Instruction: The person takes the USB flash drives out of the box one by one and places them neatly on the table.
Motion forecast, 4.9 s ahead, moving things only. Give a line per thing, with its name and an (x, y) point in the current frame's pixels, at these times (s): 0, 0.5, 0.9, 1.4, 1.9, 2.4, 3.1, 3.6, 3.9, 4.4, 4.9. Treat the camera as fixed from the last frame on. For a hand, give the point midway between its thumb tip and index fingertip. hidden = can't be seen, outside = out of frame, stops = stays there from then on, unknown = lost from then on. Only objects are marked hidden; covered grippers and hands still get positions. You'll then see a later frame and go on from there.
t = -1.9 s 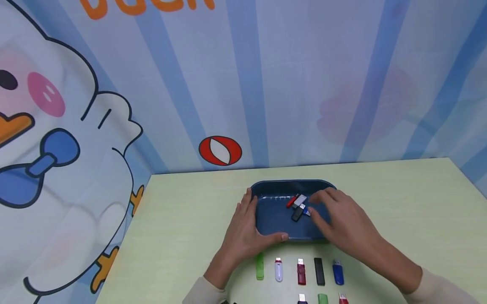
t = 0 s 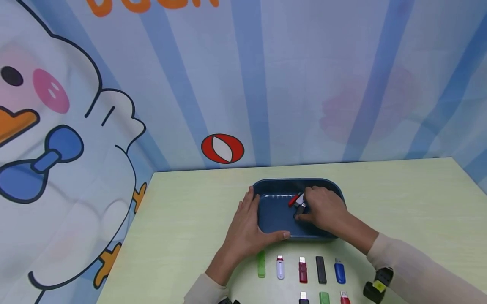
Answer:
black USB flash drive: (299, 212) (299, 212) (298, 212) (298, 211) (302, 211) (306, 207) (303, 217) (299, 233) (294, 247) (289, 266) (284, 277)
right hand: (297, 207) (296, 208) (295, 209) (294, 207) (297, 206) (299, 205) (295, 212) (289, 230) (285, 240) (280, 259) (276, 269)

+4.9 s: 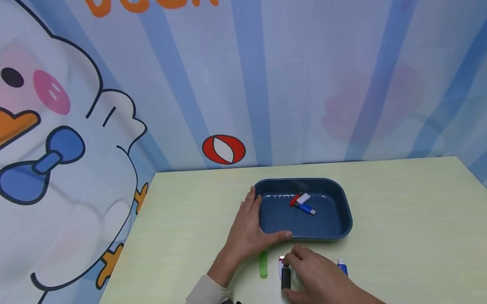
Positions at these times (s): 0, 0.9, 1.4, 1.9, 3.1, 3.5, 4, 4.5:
black USB flash drive: (286, 278) (285, 296) stops
right hand: (277, 270) (278, 288) (275, 291) (274, 291) (274, 277) (279, 254) (292, 223) (298, 204)

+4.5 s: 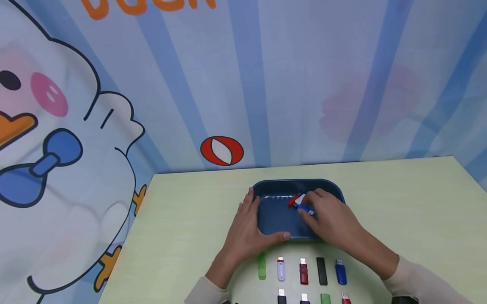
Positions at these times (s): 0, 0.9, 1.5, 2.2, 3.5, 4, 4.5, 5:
white USB flash drive: (300, 199) (300, 199) (300, 198) (300, 198) (304, 204) (303, 214) (294, 234) (288, 251)
right hand: (296, 205) (299, 196) (297, 200) (297, 199) (298, 202) (296, 212) (286, 232) (281, 246)

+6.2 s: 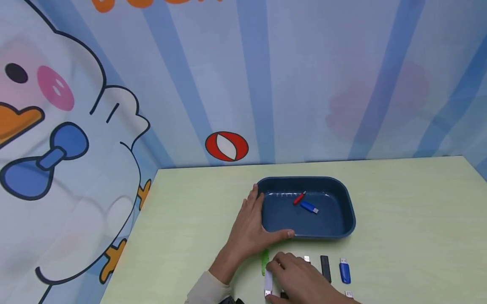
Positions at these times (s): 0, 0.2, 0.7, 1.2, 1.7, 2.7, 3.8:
white USB flash drive: (269, 282) (266, 289) (264, 295) stops
right hand: (263, 274) (261, 280) (261, 287) (260, 287) (260, 286) (266, 253) (304, 196)

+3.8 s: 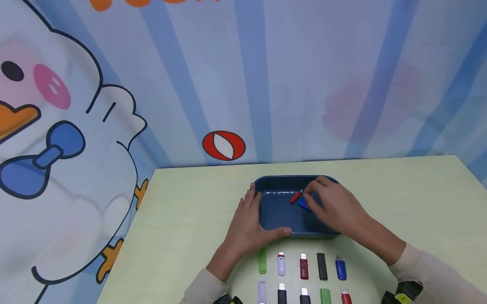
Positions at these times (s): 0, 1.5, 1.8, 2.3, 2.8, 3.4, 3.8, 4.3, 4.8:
blue USB flash drive: (304, 204) (305, 206) (306, 208) (306, 209) (308, 209) (310, 207) (313, 206) (317, 207) (328, 210)
right hand: (300, 195) (300, 203) (299, 204) (299, 206) (301, 206) (303, 203) (304, 202) (308, 204) (318, 207)

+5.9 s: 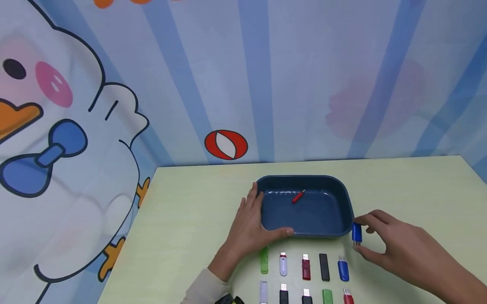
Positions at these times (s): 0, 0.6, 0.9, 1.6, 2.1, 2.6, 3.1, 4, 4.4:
blue USB flash drive: (357, 234) (362, 251) (359, 258) (359, 266) stops
right hand: (344, 230) (348, 248) (344, 254) (346, 262) (345, 262) (346, 261) (345, 250) (330, 212) (319, 199)

